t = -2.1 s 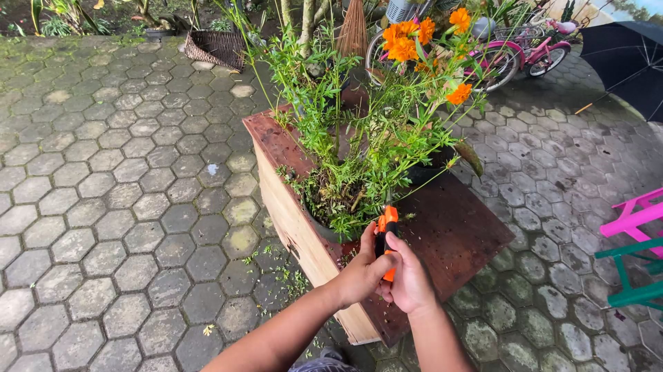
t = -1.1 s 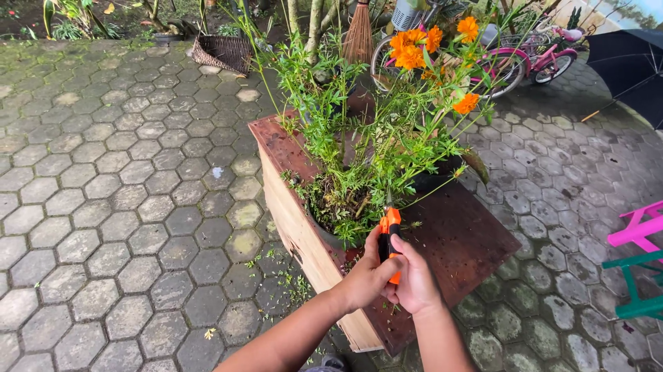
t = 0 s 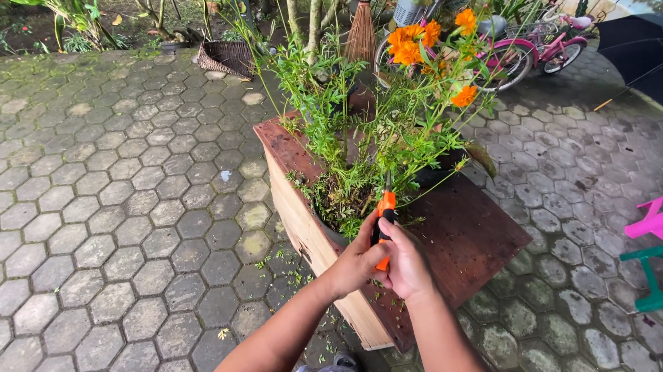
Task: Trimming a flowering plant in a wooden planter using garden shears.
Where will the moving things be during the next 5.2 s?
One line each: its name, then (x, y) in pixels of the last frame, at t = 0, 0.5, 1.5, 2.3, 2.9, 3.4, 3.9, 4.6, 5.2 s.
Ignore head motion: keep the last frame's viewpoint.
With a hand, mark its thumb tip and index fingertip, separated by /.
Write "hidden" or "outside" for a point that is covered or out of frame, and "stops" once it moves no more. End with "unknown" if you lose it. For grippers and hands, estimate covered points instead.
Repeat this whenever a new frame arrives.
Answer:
orange and black pruning shears: (385, 218) (386, 209) (382, 196) (383, 216) (383, 198) (383, 221) (398, 255) (432, 237) (432, 225)
left hand: (393, 246)/(378, 217) (400, 232)/(379, 208) (396, 218)/(373, 198) (398, 239)/(377, 218) (398, 219)/(375, 201) (397, 249)/(378, 216) (387, 302)/(391, 236) (432, 301)/(410, 204) (434, 279)/(410, 190)
right hand: (381, 221)/(372, 228) (387, 206)/(368, 231) (385, 194)/(371, 222) (385, 208)/(365, 243) (385, 204)/(369, 232) (384, 224)/(372, 231) (392, 271)/(382, 242) (432, 249)/(400, 215) (434, 222)/(414, 219)

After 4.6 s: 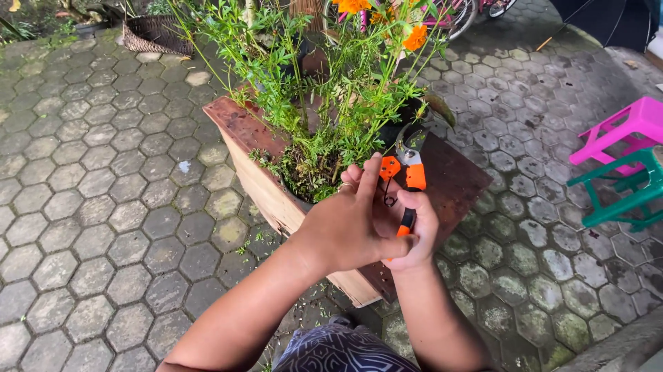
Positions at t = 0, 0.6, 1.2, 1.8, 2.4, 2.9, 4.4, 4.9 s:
orange and black pruning shears: (402, 183) (400, 171) (374, 189) (396, 223) (357, 253) (338, 244) (340, 236) (345, 225)
left hand: (409, 245)/(376, 155) (408, 224)/(374, 140) (407, 97)/(407, 48) (327, 157)/(320, 134) (319, 211)/(318, 204) (311, 215)/(307, 207) (388, 263)/(312, 234) (396, 241)/(325, 232)
right hand: (403, 195)/(368, 166) (402, 167)/(382, 167) (372, 196)/(352, 171) (395, 242)/(369, 215) (355, 268)/(337, 259) (339, 254)/(319, 247) (335, 240)/(331, 233) (336, 230)/(332, 231)

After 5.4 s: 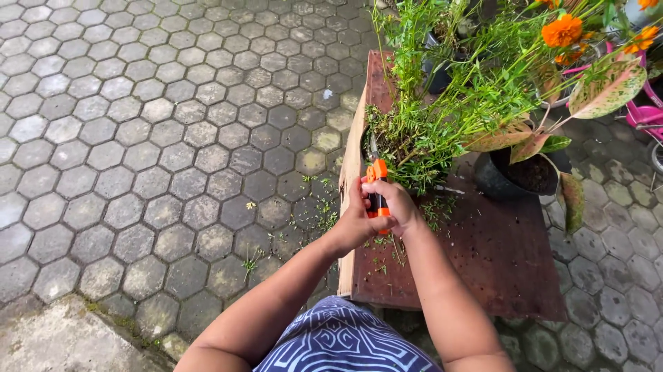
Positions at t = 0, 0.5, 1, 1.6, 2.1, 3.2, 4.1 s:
orange and black pruning shears: (377, 185) (382, 209) (382, 186) (381, 186) (381, 204) (379, 206) (380, 195)
left hand: (398, 224)/(362, 184) (413, 255)/(362, 199) (411, 223)/(364, 176) (402, 223)/(366, 184) (412, 242)/(364, 194) (410, 243)/(362, 196) (401, 232)/(365, 192)
right hand: (362, 188)/(361, 190) (375, 212)/(365, 205) (377, 184)/(365, 182) (370, 186)/(367, 189) (374, 200)/(363, 203) (372, 206)/(359, 208) (369, 194)/(366, 195)

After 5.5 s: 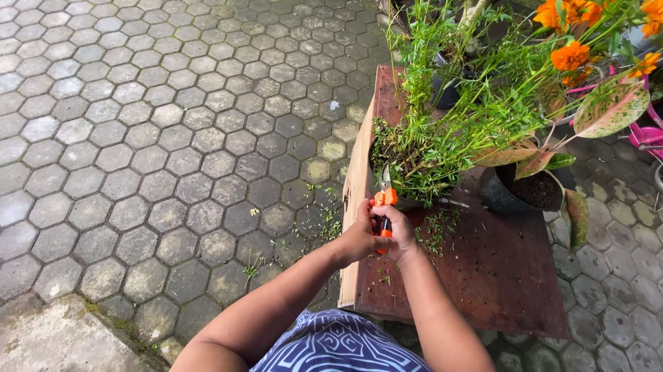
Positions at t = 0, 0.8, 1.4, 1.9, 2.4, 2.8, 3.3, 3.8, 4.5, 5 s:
orange and black pruning shears: (385, 208) (377, 205) (375, 203) (380, 212) (381, 210) (381, 211) (379, 212) (379, 207) (372, 222) (377, 214)
left hand: (401, 243)/(371, 202) (402, 238)/(362, 199) (393, 237)/(362, 203) (409, 251)/(365, 200) (412, 248)/(370, 201) (405, 246)/(374, 205) (407, 249)/(367, 204) (396, 240)/(363, 206) (398, 258)/(357, 220) (400, 249)/(361, 211)
right hand: (372, 208)/(371, 207) (369, 198)/(361, 202) (365, 206)/(362, 202) (370, 206)/(366, 203) (373, 204)/(369, 203) (370, 209)/(367, 208) (369, 206)/(363, 205) (373, 204)/(365, 200) (365, 216)/(353, 222) (372, 206)/(354, 211)

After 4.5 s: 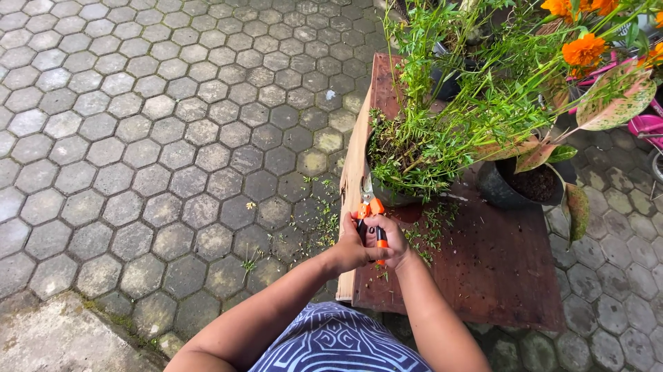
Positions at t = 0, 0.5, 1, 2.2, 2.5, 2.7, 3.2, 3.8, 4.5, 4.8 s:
orange and black pruning shears: (372, 218) (376, 209) (378, 203) (403, 247) (406, 232) (411, 229) (412, 223) (412, 219) (413, 213) (411, 211)
left hand: (399, 254)/(356, 215) (401, 245)/(361, 205) (395, 236)/(363, 201) (414, 287)/(387, 239) (423, 263)/(389, 220) (423, 256)/(387, 215) (426, 249)/(388, 210) (422, 244)/(395, 211) (423, 239)/(387, 201) (417, 237)/(388, 203)
right hand: (365, 213)/(352, 218) (372, 201)/(353, 207) (368, 204)/(362, 200) (392, 236)/(385, 235) (404, 220)/(398, 219) (407, 216)/(401, 217) (409, 213)/(405, 214) (406, 210)/(401, 214) (412, 201)/(400, 204) (405, 201)/(398, 206)

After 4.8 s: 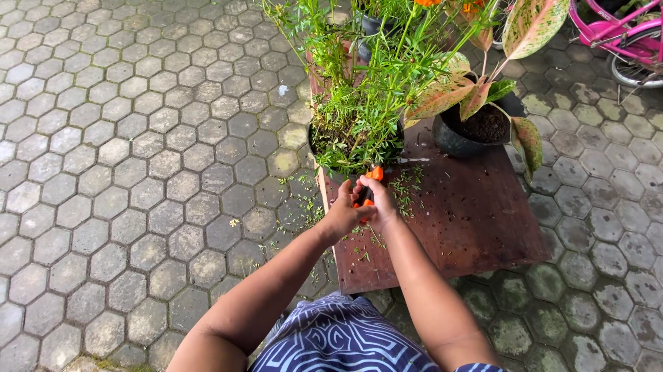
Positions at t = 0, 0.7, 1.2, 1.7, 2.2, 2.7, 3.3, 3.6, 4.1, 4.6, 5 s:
orange and black pruning shears: (370, 185) (368, 186) (369, 179) (370, 174) (374, 207) (374, 209) (372, 211) (362, 224) (344, 206) (340, 181) (325, 169)
left hand: (380, 209)/(348, 183) (382, 208)/(347, 188) (383, 198)/(347, 185) (385, 193)/(347, 180) (394, 246)/(354, 209) (402, 238)/(357, 207) (403, 243)/(357, 211) (388, 252)/(345, 230) (374, 245)/(329, 201) (347, 212)/(326, 176) (326, 200)/(318, 164)
right hand: (360, 177)/(358, 183) (360, 179)/(354, 183) (359, 172)/(355, 180) (360, 168)/(357, 176) (358, 203)/(354, 209) (357, 209)/(356, 212) (355, 209)/(354, 217) (345, 224)/(343, 232) (326, 204)/(324, 207) (328, 166)/(328, 172) (318, 162)/(307, 163)

